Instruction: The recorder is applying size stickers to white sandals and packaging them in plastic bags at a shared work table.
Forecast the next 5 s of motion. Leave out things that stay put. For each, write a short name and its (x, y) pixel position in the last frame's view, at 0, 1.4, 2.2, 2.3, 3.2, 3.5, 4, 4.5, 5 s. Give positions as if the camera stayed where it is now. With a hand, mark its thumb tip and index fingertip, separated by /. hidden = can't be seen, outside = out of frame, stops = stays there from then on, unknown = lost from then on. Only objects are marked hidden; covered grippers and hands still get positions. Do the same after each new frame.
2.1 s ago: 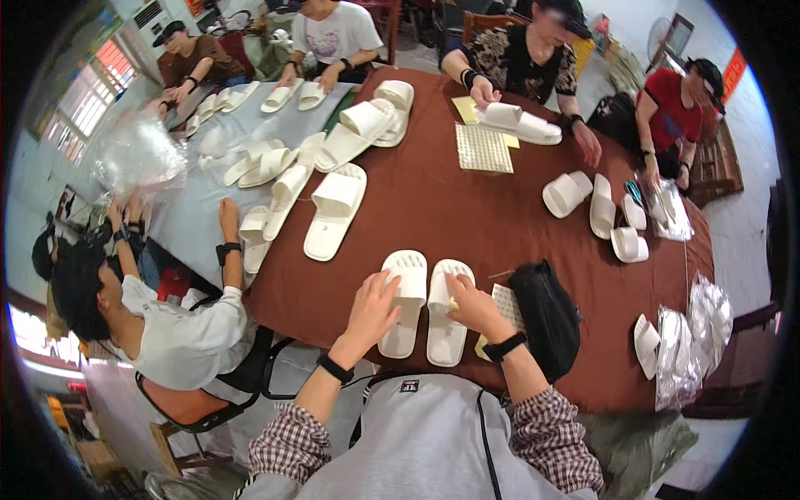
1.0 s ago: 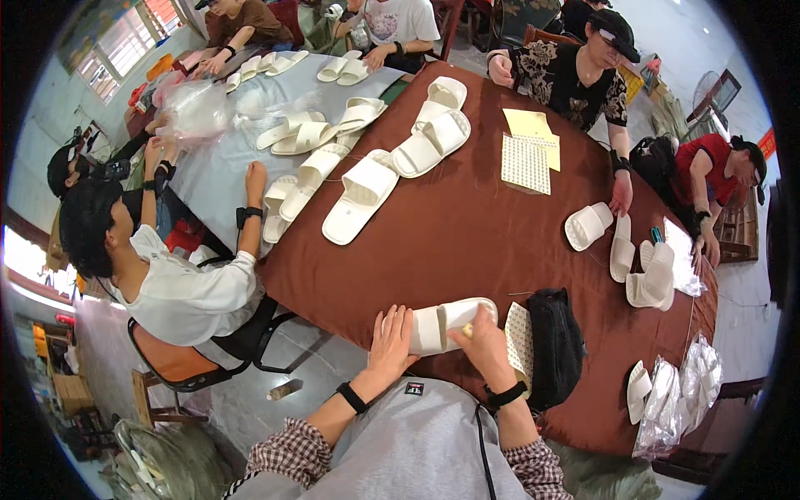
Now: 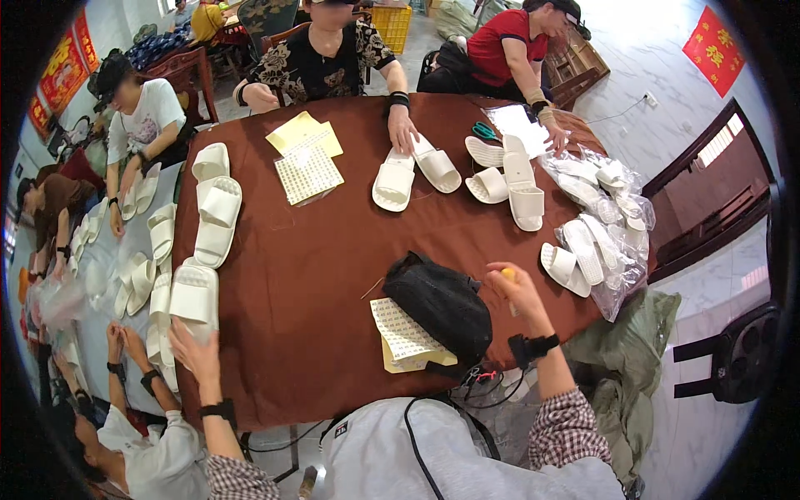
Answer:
white sandal: (194, 301) (184, 329) stops
white sandal: (524, 194) (468, 204) (238, 375) (249, 340) (327, 301) (331, 325) (339, 338) stops
white sandal: (491, 186) (410, 274) (282, 400) (273, 386) (298, 346) (286, 337) (302, 353) stops
small yellow tool with sticker strip: (509, 276) (534, 183) (322, 381) (332, 363) hidden hidden (376, 373) (414, 357) (399, 359)
left hand: (211, 334)/(175, 316) (326, 345)/(307, 319) (267, 372)/(281, 345) (248, 375)/(274, 350) (279, 348)/(266, 322) (269, 341)/(253, 321) (292, 363)/(270, 337) (359, 379)/(366, 365) (361, 379)/(367, 369)
right hand: (491, 273)/(487, 269) (509, 187)/(510, 189) (289, 361)/(287, 358) (301, 331)/(302, 330) (347, 335)/(349, 290) (352, 364)/(345, 317) (374, 381)/(371, 356) (414, 361)/(406, 352) (400, 365)/(401, 354)

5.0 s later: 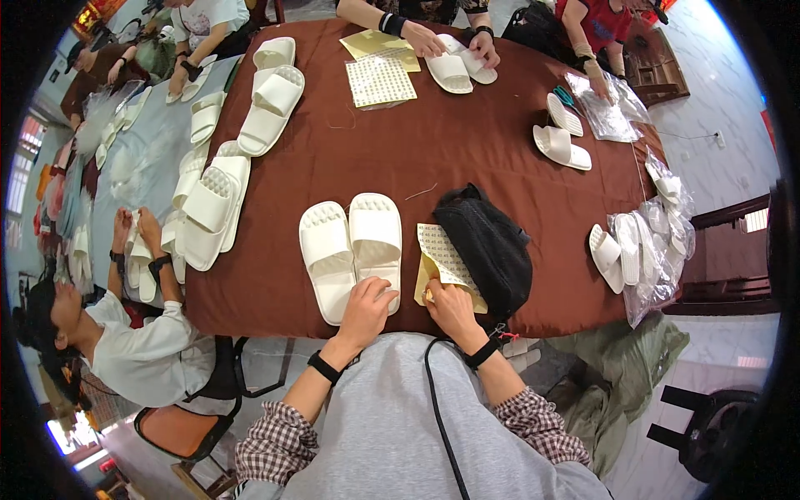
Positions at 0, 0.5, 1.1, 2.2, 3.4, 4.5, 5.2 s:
white sandal: (376, 251) (373, 248) (373, 248) (373, 248) (373, 248) (371, 264) (363, 273)
small yellow tool with sticker strip: (429, 294) (412, 282) (343, 284) (354, 294) (367, 305) (391, 257) (487, 272)
left hand: (386, 304)/(395, 294) (363, 304)/(372, 284) (333, 314)/(331, 296) (332, 303)/(331, 282) (335, 288)/(330, 281) (370, 283)/(348, 247) (363, 290)/(343, 267)
right hand: (428, 300)/(433, 288) (401, 283)/(405, 278) (346, 287)/(343, 280) (368, 309)/(347, 288) (374, 313)/(356, 292) (383, 269)/(384, 229) (413, 280)/(413, 248)

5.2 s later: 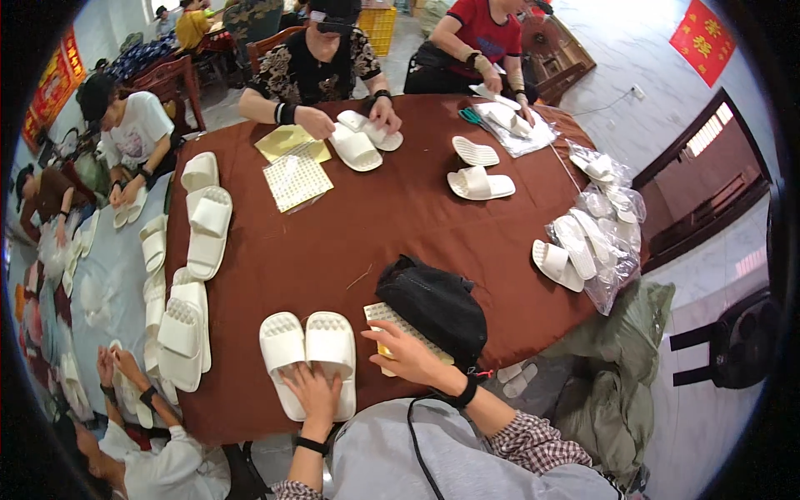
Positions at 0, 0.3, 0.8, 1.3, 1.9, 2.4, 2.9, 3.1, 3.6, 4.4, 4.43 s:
white sandal: (331, 362) (289, 360) (229, 341) (206, 334) (214, 331) stops
white sandal: (285, 362) (248, 353) (197, 332) (179, 321) stops
white sandal: (480, 185) (480, 185) (480, 185) (480, 185) (445, 215) (349, 304) (352, 322) (350, 332) (281, 368) (334, 316) (334, 316)
white sandal: (475, 152) (475, 152) (475, 152) (475, 152) (457, 168) (278, 285) (284, 330) (315, 307) (304, 342) (285, 289) (287, 288)
small yellow tool with sticker strip: (440, 329) (480, 320) (509, 294) (501, 223) (456, 217) (427, 288) (402, 336) (390, 343) (335, 377) (365, 325) (364, 323)
left hand: (337, 376)/(313, 361) (293, 375)/(271, 359) (221, 353)/(210, 342) (194, 348)/(186, 334) (277, 377)/(264, 356) (315, 371)/(271, 348) (317, 371)/(277, 353) (319, 356)/(286, 341) (306, 369)/(331, 348) (278, 308)/(274, 293) (279, 306)/(275, 291)
right hand: (373, 359)/(364, 333) (465, 322)/(465, 308) (497, 291)/(496, 287) (489, 221)/(492, 214) (441, 222)/(443, 218) (406, 295)/(403, 291) (385, 305)/(375, 311) (373, 319)/(365, 322) (313, 370)/(303, 364) (348, 327)/(353, 309) (348, 323)/(352, 306)

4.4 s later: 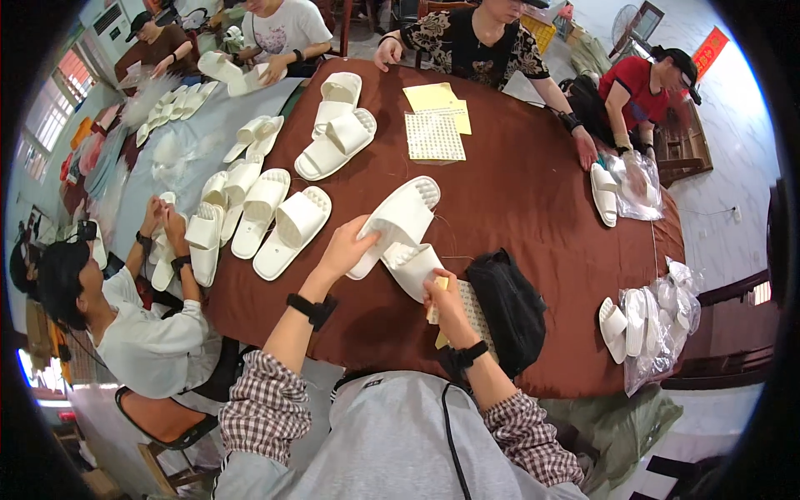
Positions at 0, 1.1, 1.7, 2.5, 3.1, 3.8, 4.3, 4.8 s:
white sandal: (418, 272) (405, 299) (414, 294) stops
white sandal: (395, 225) (358, 288) (365, 293) stops
small yellow tool with sticker strip: (439, 292) (416, 293) (468, 348) (480, 350) (467, 347) stops
left hand: (377, 237)/(378, 223) (347, 308)/(333, 277) (383, 338)/(392, 309) (415, 344)/(426, 318) (431, 350)/(450, 339) stops
right hand: (426, 284)/(435, 272) (416, 301)/(417, 269) (463, 349)/(460, 342) (473, 348)/(474, 342) (462, 347)/(464, 341) (462, 349)/(460, 334) stops

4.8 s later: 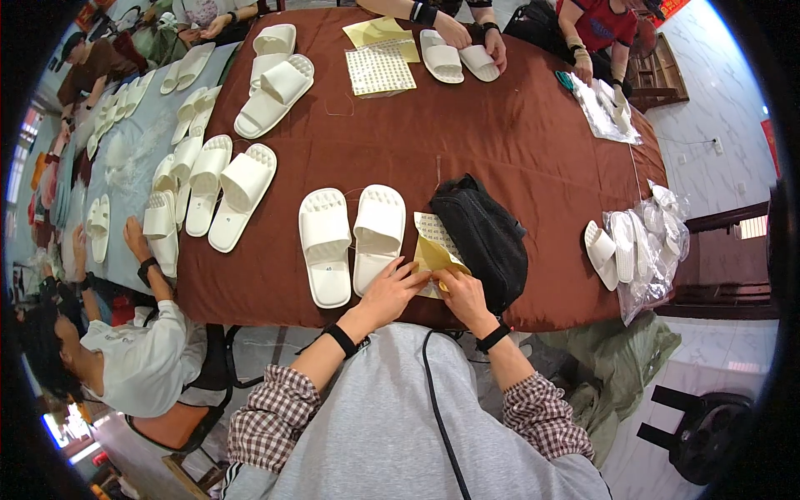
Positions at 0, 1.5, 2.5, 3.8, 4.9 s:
small yellow tool with sticker strip: (442, 286) (450, 286) (460, 286) (414, 288) (413, 282)
left hand: (411, 293)/(425, 281) (410, 294)/(427, 280) (419, 284)/(424, 272) (389, 287)/(385, 282) (384, 286)/(383, 283)
right hand: (442, 289)/(437, 274) (442, 284)/(446, 279) (441, 287)/(445, 281) (398, 288)/(402, 281) (394, 282)/(390, 286)

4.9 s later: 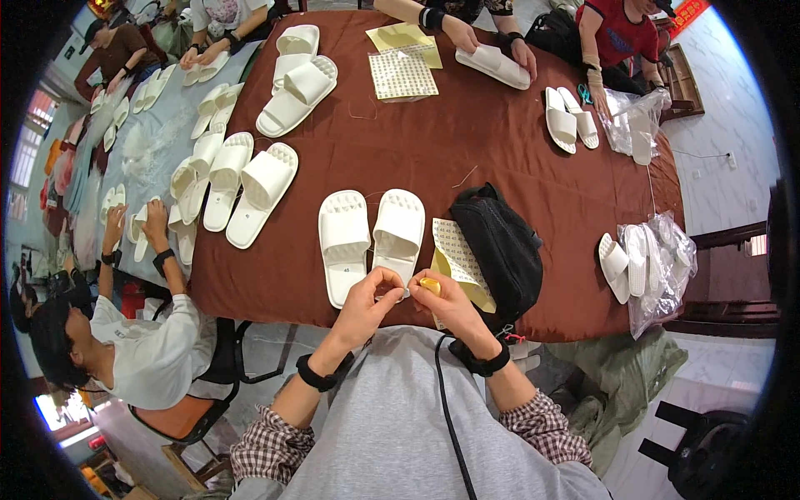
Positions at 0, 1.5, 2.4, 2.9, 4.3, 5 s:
small yellow tool with sticker strip: (430, 287) (435, 282) (441, 296) (470, 291) (466, 287) (453, 296)
left hand: (402, 290)/(401, 287) (390, 313)/(393, 309) (388, 266)/(384, 254) (396, 270)/(389, 265) (394, 269)/(393, 267) (433, 291)/(441, 284)
right hand: (412, 286)/(408, 290) (415, 285)/(413, 289) (431, 300)/(432, 299) (461, 291)/(467, 288) (459, 288)/(462, 281) (450, 296)/(454, 282)

